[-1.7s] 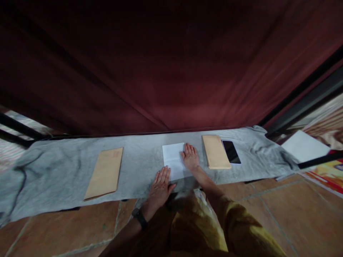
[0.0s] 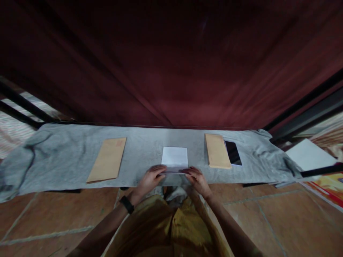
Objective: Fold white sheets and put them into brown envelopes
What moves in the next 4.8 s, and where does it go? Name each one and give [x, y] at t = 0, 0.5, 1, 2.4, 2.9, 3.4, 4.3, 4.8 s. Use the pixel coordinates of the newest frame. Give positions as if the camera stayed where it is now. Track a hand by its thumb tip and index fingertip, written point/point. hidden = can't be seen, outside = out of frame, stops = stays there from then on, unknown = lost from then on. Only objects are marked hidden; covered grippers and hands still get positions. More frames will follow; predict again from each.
left hand: [164, 175]/[167, 171] [164, 161]/[165, 163] [163, 159]/[163, 152] [167, 158]/[168, 150] [171, 160]/[167, 150] [175, 165]/[169, 151] [170, 166]/[177, 161] [173, 164]/[179, 158]
right hand: [186, 176]/[181, 174] [187, 163]/[185, 166] [188, 159]/[187, 160] [174, 160]/[176, 151] [178, 159]/[181, 151] [181, 161]/[184, 151] [180, 167]/[183, 157] [181, 167]/[182, 158]

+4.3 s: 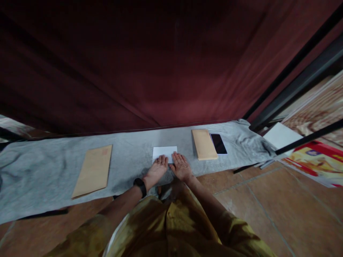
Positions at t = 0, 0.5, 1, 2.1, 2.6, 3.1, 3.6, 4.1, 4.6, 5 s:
white paper sheet: [165, 154] [165, 154] [163, 147] [169, 158] [168, 158] [168, 156] [170, 157] [168, 156] stops
left hand: [160, 167]/[168, 160] [163, 164]/[169, 157] [159, 150]/[161, 150] [158, 164]/[157, 159] [157, 164]/[156, 161] [171, 160]/[169, 152] [168, 161]/[162, 152] [173, 165]/[173, 157] [170, 167]/[173, 158] [168, 166]/[170, 156]
right hand: [171, 165]/[172, 155] [172, 165]/[172, 156] [178, 155]/[175, 154] [168, 160]/[168, 152] [169, 161]/[171, 152] [173, 162]/[171, 152] [176, 159]/[179, 151] [176, 159]/[179, 151] [164, 160]/[165, 152] [167, 161]/[169, 152]

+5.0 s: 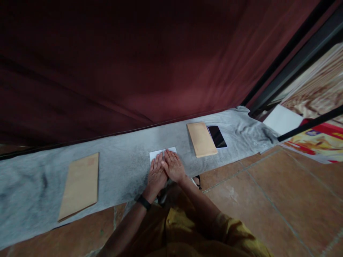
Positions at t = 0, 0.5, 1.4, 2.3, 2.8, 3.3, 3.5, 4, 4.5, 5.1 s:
left hand: [165, 168]/[166, 157] [155, 167]/[151, 156] [163, 165]/[159, 155] [163, 165]/[158, 154] [162, 165]/[158, 154] [166, 165]/[165, 163] [169, 166]/[166, 164] [161, 170]/[160, 164] [170, 174]/[163, 161] [166, 161]/[157, 151]
right hand: [163, 163]/[164, 153] [168, 162]/[171, 151] [172, 161]/[173, 151] [176, 151]/[174, 149] [172, 152]/[174, 153] unknown

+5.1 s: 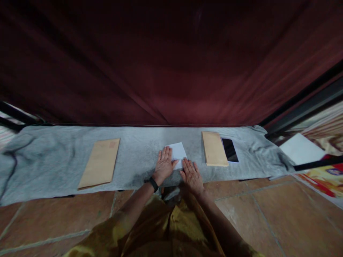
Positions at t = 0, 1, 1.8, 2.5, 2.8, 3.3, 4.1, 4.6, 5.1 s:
left hand: [177, 161]/[171, 149] [175, 168]/[171, 153] [175, 184]/[177, 170] [175, 186]/[176, 171] [174, 180]/[174, 165] [169, 157]/[170, 156] [168, 165]/[164, 155] [167, 164]/[167, 160] [180, 163]/[176, 152]
right hand: [182, 172]/[182, 161] [171, 156]/[172, 148] [176, 153]/[178, 145] [186, 156]/[184, 154] [184, 157]/[182, 159] [190, 155]/[189, 155] [189, 163]/[188, 163] [175, 163]/[175, 155] [179, 165]/[176, 155]

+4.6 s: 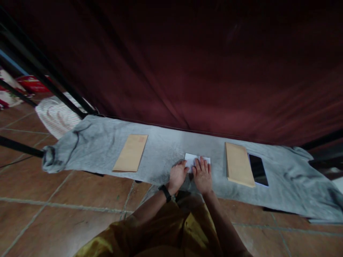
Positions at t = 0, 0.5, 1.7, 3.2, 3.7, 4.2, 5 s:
brown envelope with red stamp marks: [132, 153] [132, 153] [132, 153] hidden hidden hidden [122, 148]
left hand: [187, 167]/[187, 163] [201, 169]/[197, 157] [130, 154]/[114, 151] unknown

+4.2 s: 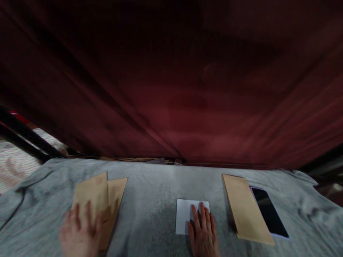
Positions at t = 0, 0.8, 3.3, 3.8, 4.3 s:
right hand: [189, 223]/[193, 206] [189, 223]/[193, 206] [194, 233]/[192, 214] [200, 226]/[201, 209] [199, 225]/[199, 209]

